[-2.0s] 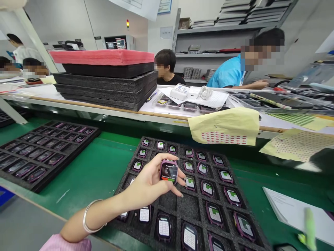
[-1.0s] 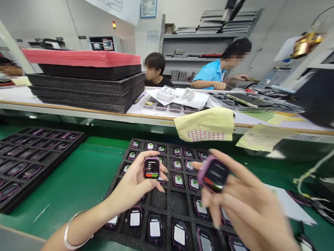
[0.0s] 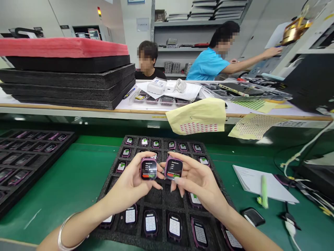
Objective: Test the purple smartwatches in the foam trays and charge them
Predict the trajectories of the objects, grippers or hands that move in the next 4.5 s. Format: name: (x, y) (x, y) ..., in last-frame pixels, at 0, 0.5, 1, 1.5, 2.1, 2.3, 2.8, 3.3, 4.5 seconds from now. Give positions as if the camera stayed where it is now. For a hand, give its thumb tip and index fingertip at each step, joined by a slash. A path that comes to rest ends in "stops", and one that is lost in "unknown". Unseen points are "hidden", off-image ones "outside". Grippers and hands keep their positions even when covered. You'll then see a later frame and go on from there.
purple smartwatch: (149, 169) (149, 171) (148, 169) (149, 168) (159, 188) (156, 191) (157, 186) stops
purple smartwatch: (174, 169) (175, 170) (172, 171) (171, 171) (176, 193) (175, 188) stops
purple smartwatch: (117, 184) (117, 184) (117, 184) (117, 184) (117, 184) (117, 184) (117, 184) (119, 181) (140, 165)
purple smartwatch: hidden hidden hidden hidden hidden (132, 182) (132, 182) (132, 182) (166, 167)
left hand: (158, 179)/(157, 155) (160, 179)/(159, 158) (158, 171)/(159, 157) (160, 175)/(159, 154) (162, 199)/(167, 180) (158, 202)/(163, 185) (115, 186)/(121, 179) (118, 186)/(122, 177) (142, 179)/(149, 157)
right hand: (175, 176)/(170, 152) (178, 169)/(171, 155) (175, 177)/(168, 156) (171, 183)/(167, 153) (180, 199)/(171, 181) (173, 228)/(170, 210) (175, 231)/(169, 228) (138, 187)/(134, 178) (169, 161)/(164, 159)

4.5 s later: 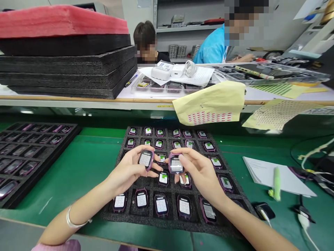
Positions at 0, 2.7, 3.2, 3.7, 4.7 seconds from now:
purple smartwatch: (146, 159) hidden hidden (109, 181) (154, 174)
purple smartwatch: (176, 164) hidden hidden (185, 173) (182, 172)

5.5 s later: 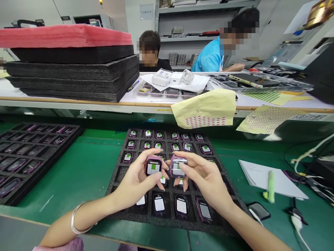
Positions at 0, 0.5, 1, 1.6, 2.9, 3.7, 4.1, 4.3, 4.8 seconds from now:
purple smartwatch: (153, 167) (152, 165) (146, 165) (122, 173) hidden hidden hidden (123, 175) (123, 175)
purple smartwatch: (178, 166) (176, 166) (174, 165) (146, 172) hidden hidden hidden hidden hidden
purple smartwatch: (119, 199) (119, 199) (119, 199) (119, 199) (145, 175) (157, 165) (162, 171) stops
purple smartwatch: (141, 201) (141, 201) (141, 201) (141, 201) (170, 172) (183, 164) stops
left hand: (163, 172)/(163, 150) (162, 172)/(159, 145) (156, 170)/(153, 145) (125, 179)/(129, 164) (144, 183)/(148, 165) (159, 160)/(164, 162) (159, 164)/(170, 163) (160, 165)/(168, 158) (158, 160)/(166, 157)
right hand: (180, 164)/(174, 152) (177, 175)/(173, 150) (171, 177)/(169, 150) (139, 181)/(136, 164) (162, 181)/(165, 159) (182, 159)/(179, 153) (183, 159)/(178, 155) (185, 158)/(180, 154) (181, 160)/(177, 154)

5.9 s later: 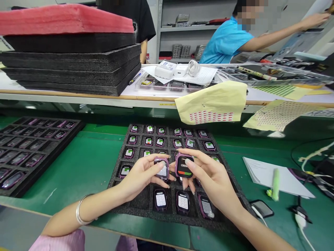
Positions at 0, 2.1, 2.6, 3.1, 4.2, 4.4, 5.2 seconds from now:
purple smartwatch: (161, 169) hidden hidden hidden (161, 163) (160, 162) (158, 163)
purple smartwatch: (184, 166) hidden hidden (190, 162) (188, 162) (187, 162) (187, 167)

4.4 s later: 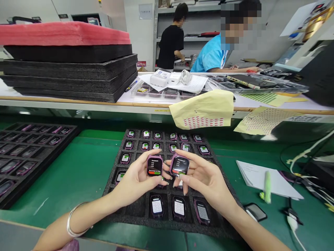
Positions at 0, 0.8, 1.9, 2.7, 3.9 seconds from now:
purple smartwatch: (154, 166) (152, 167) (113, 191) (114, 197) (114, 197)
purple smartwatch: (180, 166) (179, 170) (130, 199) (135, 202) (135, 202)
purple smartwatch: (157, 206) (157, 206) hidden hidden (155, 164)
purple smartwatch: (179, 207) (179, 207) hidden (176, 207) (182, 165)
left hand: (165, 175)/(163, 150) (162, 167)/(163, 157) (119, 200)/(122, 179) (160, 208)/(156, 200) (157, 174)/(161, 152)
right hand: (180, 172)/(176, 150) (182, 175)/(175, 155) (135, 207)/(126, 187) (179, 213)/(179, 199) (183, 166)/(174, 149)

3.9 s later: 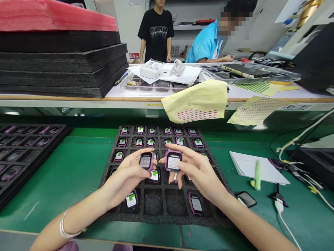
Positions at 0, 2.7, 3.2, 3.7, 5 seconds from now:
purple smartwatch: (146, 161) hidden hidden (118, 174) (148, 171)
purple smartwatch: (174, 161) hidden hidden (175, 166) (177, 171)
left hand: (149, 171)/(153, 148) (43, 207)/(41, 214) unknown

